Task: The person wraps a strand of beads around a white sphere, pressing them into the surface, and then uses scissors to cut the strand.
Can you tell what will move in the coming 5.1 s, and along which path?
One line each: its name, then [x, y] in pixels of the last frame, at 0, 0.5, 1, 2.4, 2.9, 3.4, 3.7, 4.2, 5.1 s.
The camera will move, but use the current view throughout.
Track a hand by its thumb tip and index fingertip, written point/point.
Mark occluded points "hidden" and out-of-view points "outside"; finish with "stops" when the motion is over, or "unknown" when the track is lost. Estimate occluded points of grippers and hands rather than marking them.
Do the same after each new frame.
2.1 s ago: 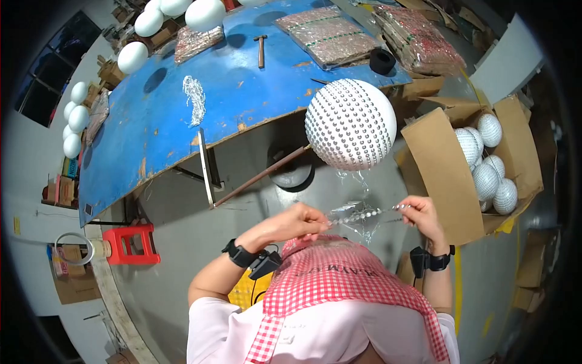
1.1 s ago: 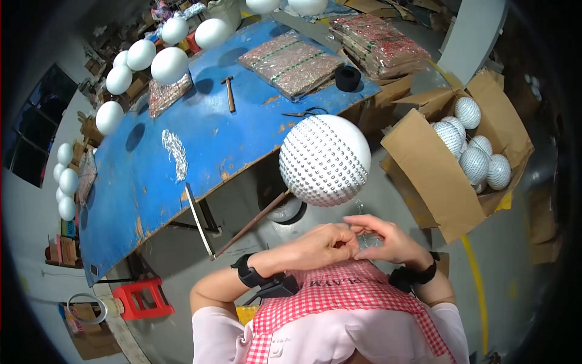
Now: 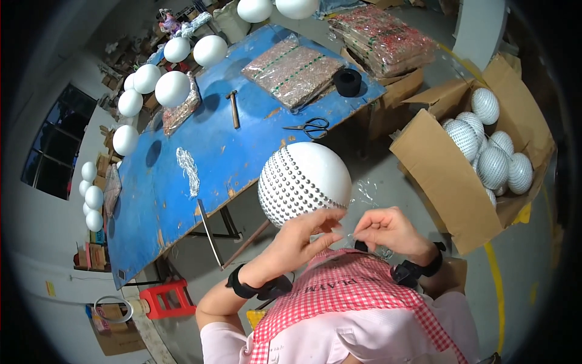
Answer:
silver bead strand: [346, 236] [362, 219] [345, 221] [319, 216] [325, 218] [325, 227] [324, 226] [327, 213] [333, 210]
left hand: [341, 242]/[344, 216] [306, 241]/[272, 180] [308, 230]/[279, 175] [307, 222]/[299, 181] [303, 218]/[292, 179] [303, 208]/[292, 178] [306, 207]/[293, 177] [300, 198]/[289, 173] [293, 187]/[274, 167]
right hand: [357, 238]/[353, 235] [374, 213]/[373, 217] [355, 221]/[353, 222] [328, 222]/[330, 227] [335, 226]/[336, 232] [332, 244]/[335, 247] [332, 241]/[333, 250] [337, 223]/[341, 231] [347, 219]/[346, 212]

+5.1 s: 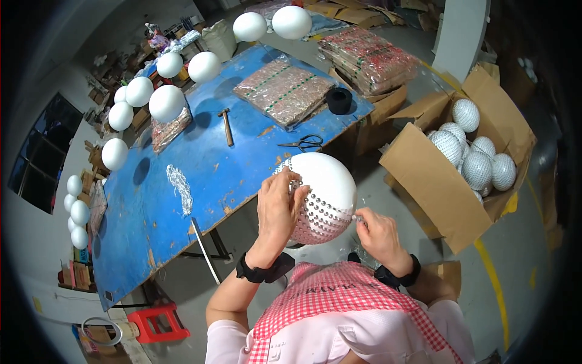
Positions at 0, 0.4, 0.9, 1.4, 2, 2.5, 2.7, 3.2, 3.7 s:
silver bead strand: [346, 214] [339, 211] [331, 201] [340, 203] [341, 205] [342, 204] [344, 203] [342, 199] [338, 203]
left hand: [310, 192]/[292, 174] [312, 188]/[289, 170] [306, 182]/[289, 167] [308, 183]/[293, 166] [311, 182]/[296, 165] [311, 181]/[290, 161] [311, 181]/[294, 164] [318, 183]/[296, 166] [318, 188]/[299, 171]
right hand: [359, 221]/[358, 214] [352, 229]/[351, 216] [347, 216]/[338, 203] [349, 219]/[350, 218] [351, 216]/[352, 216] [355, 211]/[352, 212] [358, 212]/[357, 209] [355, 199]/[348, 203] [352, 211]/[350, 206]

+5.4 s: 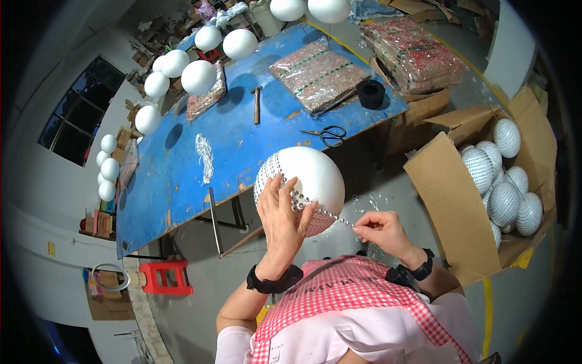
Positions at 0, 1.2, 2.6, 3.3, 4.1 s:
white sphere partly covered with silver beads: [299, 191] [302, 193] [297, 201] stops
silver bead strand: [334, 217] [325, 199] [326, 203] [319, 194] [326, 201]
left hand: [312, 205]/[292, 181] [306, 189]/[288, 168] [321, 216]/[313, 190] [319, 215]/[303, 187] [309, 210]/[315, 191]
right hand: [354, 230]/[355, 231] [343, 211]/[335, 202] [332, 207]/[332, 199] [337, 210]/[325, 198] [338, 216]/[337, 208]

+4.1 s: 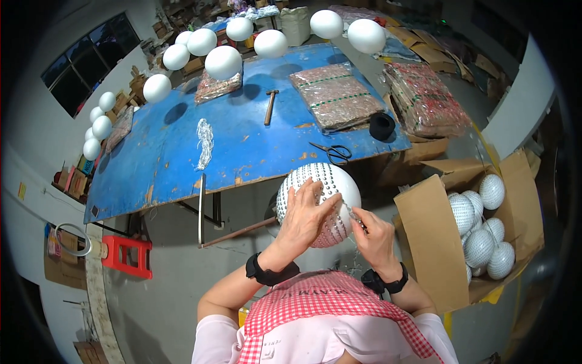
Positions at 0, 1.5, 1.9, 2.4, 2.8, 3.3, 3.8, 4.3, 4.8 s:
white sphere partly covered with silver beads: [319, 204] [328, 203] [328, 203] [327, 202] [327, 201] [330, 203] stops
silver bead strand: [346, 207] [352, 226] [348, 227] [346, 229] [352, 224] [340, 225] stops
left hand: [327, 212]/[337, 196] [330, 227]/[346, 210] [328, 229]/[346, 213] [326, 230]/[344, 213] [326, 228]/[342, 210] [316, 217]/[323, 196] [327, 230]/[324, 193] [323, 225]/[318, 195] [325, 236]/[322, 191]
right hand: [353, 222]/[355, 214] [369, 236]/[359, 235] [360, 239]/[359, 237] [356, 240]/[351, 241] [360, 235]/[354, 239] [348, 235]/[345, 241] stops

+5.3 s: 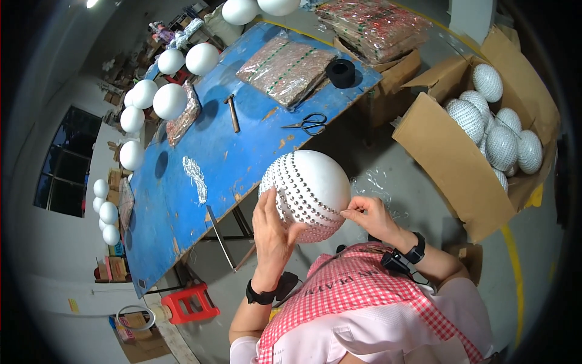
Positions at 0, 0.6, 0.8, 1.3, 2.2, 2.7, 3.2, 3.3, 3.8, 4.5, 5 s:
white sphere partly covered with silver beads: [305, 195] [295, 201] [294, 202] [286, 205] [284, 205] [285, 205] [286, 202] [284, 203] [274, 203] stops
silver bead strand: [332, 209] [328, 207] [327, 203] [323, 213] [323, 209] [323, 214] [308, 201] [305, 200] [308, 199] [299, 195] [296, 195]
left hand: [313, 227]/[272, 191] [301, 223]/[264, 192] [317, 234]/[270, 192] [299, 228]/[271, 198] [305, 226]/[276, 192] [291, 221]/[303, 202] [292, 212]/[281, 183] [299, 215]/[278, 182] [283, 211]/[272, 186] [280, 207]/[282, 190] [285, 208]/[284, 189]
right hand: [342, 215]/[349, 218] [335, 218]/[345, 220] [334, 217]/[346, 220] [330, 223]/[334, 223] [332, 216]/[340, 218] [334, 218]/[337, 218] [333, 216]/[314, 209] [332, 216]/[312, 208] [324, 210]/[319, 199] [314, 204]/[307, 192] [319, 206]/[304, 199]

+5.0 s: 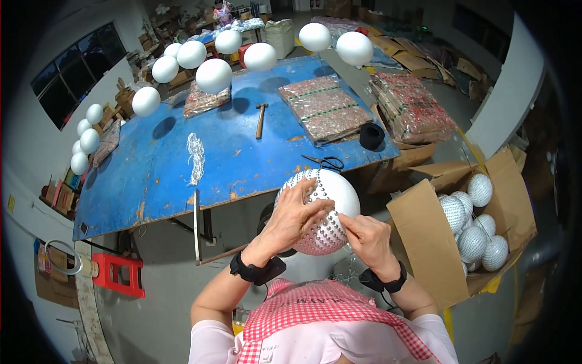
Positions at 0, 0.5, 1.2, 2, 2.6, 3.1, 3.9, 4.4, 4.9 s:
white sphere partly covered with silver beads: [317, 211] [318, 209] [320, 210] [327, 209] stops
silver bead strand: [335, 212] [341, 217] [343, 225] [340, 218] [339, 214] [339, 216] [342, 222] [339, 225] [347, 226]
left hand: [323, 219]/[331, 202] [326, 223]/[335, 208] [322, 227]/[340, 212] [325, 235]/[343, 224] [321, 228]/[338, 209] [326, 231]/[343, 219] [330, 236]/[345, 225] [329, 233]/[340, 219] [327, 234]/[337, 217]
right hand: [349, 227]/[342, 217] [350, 226]/[351, 218] [355, 233]/[354, 224] [352, 236]/[352, 225] [355, 233]/[348, 219] [347, 223]/[348, 223] [350, 231]/[354, 232] [347, 228]/[350, 232] [359, 235]/[358, 238]

